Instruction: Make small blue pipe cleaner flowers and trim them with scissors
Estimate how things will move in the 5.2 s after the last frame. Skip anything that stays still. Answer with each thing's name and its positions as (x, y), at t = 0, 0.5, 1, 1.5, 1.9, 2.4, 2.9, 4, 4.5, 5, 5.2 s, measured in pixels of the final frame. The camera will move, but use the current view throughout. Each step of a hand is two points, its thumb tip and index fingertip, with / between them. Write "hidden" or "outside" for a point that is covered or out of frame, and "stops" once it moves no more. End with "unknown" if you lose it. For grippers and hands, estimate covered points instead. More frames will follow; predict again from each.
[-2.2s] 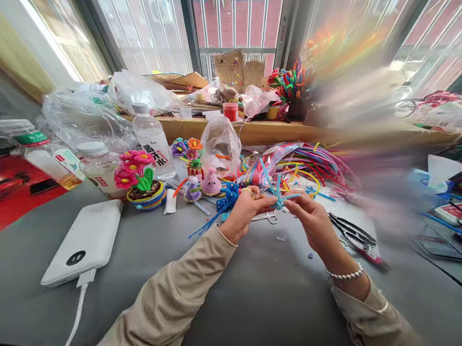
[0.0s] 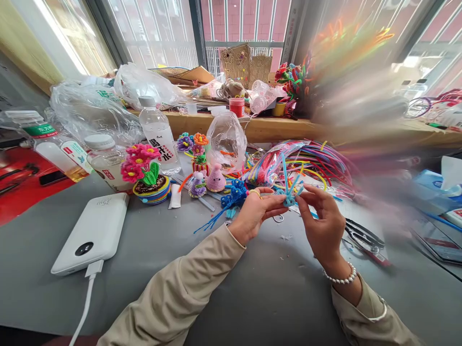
right hand: (300, 202)/(303, 188) (300, 205)/(290, 197) (298, 202)/(296, 194) (294, 200)/(294, 202) (294, 200)/(295, 203) (294, 201)/(295, 204) (298, 199)/(297, 201) (293, 204)/(296, 209) (296, 199)/(295, 209) (300, 208)/(290, 203) (303, 207)/(291, 202)

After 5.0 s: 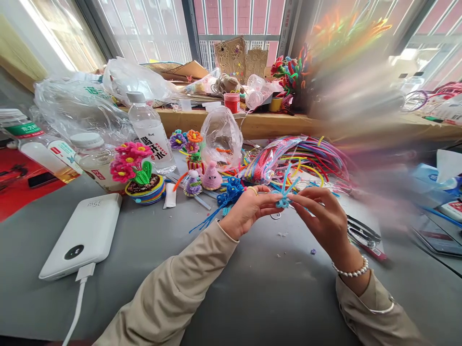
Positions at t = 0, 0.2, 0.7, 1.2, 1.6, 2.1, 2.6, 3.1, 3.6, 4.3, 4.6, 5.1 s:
right hand: (297, 204)/(287, 199) (300, 203)/(288, 198) (298, 207)/(285, 204) (295, 202)/(291, 200) (292, 204)/(291, 202) (289, 203)/(290, 208) (289, 201)/(289, 207) (292, 198)/(293, 207) (292, 200)/(292, 206) (291, 197)/(284, 194) (291, 197)/(283, 195) (296, 192)/(291, 193)

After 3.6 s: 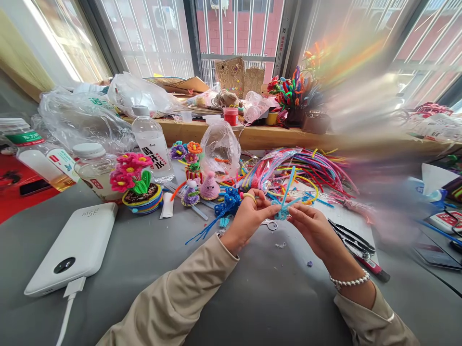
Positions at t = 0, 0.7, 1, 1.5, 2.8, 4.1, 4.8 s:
light blue pipe cleaner flower: (283, 211) (283, 211) (283, 211) (280, 203) (274, 201) (277, 206) (277, 209)
left hand: (284, 205)/(264, 200) (285, 207)/(267, 202) (283, 206)/(266, 200) (281, 206)/(264, 194) (275, 201)/(261, 191) (275, 203)/(261, 200) (280, 207)/(262, 199)
right hand: (288, 211)/(288, 217) (287, 208)/(281, 205) (287, 208)/(280, 205) (292, 203)/(288, 204) (286, 209)/(283, 204) (289, 211)/(280, 205) (289, 214)/(279, 211)

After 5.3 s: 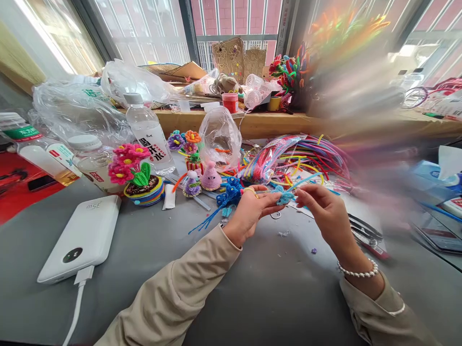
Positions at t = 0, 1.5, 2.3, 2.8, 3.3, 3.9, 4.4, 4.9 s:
light blue pipe cleaner flower: (285, 197) (286, 199) (283, 202) (282, 196) (284, 196) (286, 200) (286, 200) (291, 205)
left hand: (281, 194)/(264, 189) (284, 196)/(272, 188) (285, 198)/(264, 190) (284, 195)/(261, 193) (282, 190)/(257, 189) (287, 195)/(262, 190) (286, 195)/(264, 190) (294, 204)/(271, 194)
right hand: (298, 193)/(297, 194) (307, 196)/(307, 192) (297, 203)/(288, 202) (292, 202)/(288, 200) (294, 196)/(290, 200) (293, 200)/(291, 205) (297, 200)/(297, 198) (297, 194)/(298, 202)

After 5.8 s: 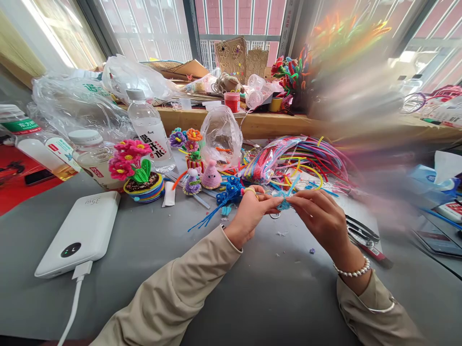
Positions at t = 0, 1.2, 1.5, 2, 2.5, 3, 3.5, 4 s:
light blue pipe cleaner flower: (284, 200) (285, 198) (284, 201) (287, 200) (285, 195) (278, 185) (275, 186) (286, 204)
left hand: (287, 197)/(264, 193) (287, 197)/(263, 193) (284, 197)/(262, 191) (288, 196)/(264, 190) (292, 201)/(270, 187) (280, 188)/(261, 176) (277, 186)/(259, 172) (296, 211)/(277, 188)
right hand: (295, 204)/(286, 202) (288, 200)/(292, 207) (289, 197)/(292, 205) (292, 197)/(288, 200) (292, 197)/(288, 201) (296, 196)/(297, 198) (305, 189)/(294, 193) (289, 199)/(288, 200)

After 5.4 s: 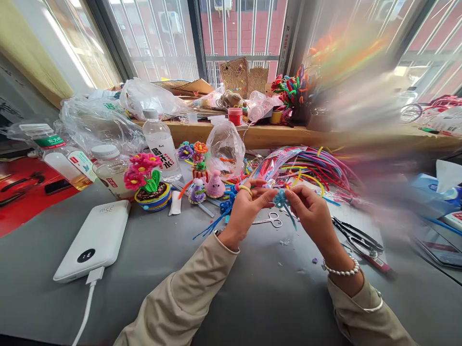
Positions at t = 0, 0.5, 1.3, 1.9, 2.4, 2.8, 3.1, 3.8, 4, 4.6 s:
left hand: (278, 191)/(265, 184) (281, 200)/(263, 185) (280, 199)/(258, 190) (278, 199)/(263, 189) (279, 200)/(259, 192) (277, 199)/(255, 192) (280, 200)/(259, 194) (281, 199)/(259, 190) (280, 198)/(260, 186) (280, 198)/(259, 184)
right hand: (285, 193)/(286, 200) (285, 197)/(286, 207) (284, 197)/(285, 204) (289, 200)/(286, 198) (288, 209)/(280, 206) (285, 206)/(281, 203) (281, 203)/(283, 206) (285, 203)/(287, 213) (285, 203)/(282, 211) (285, 199)/(280, 219)

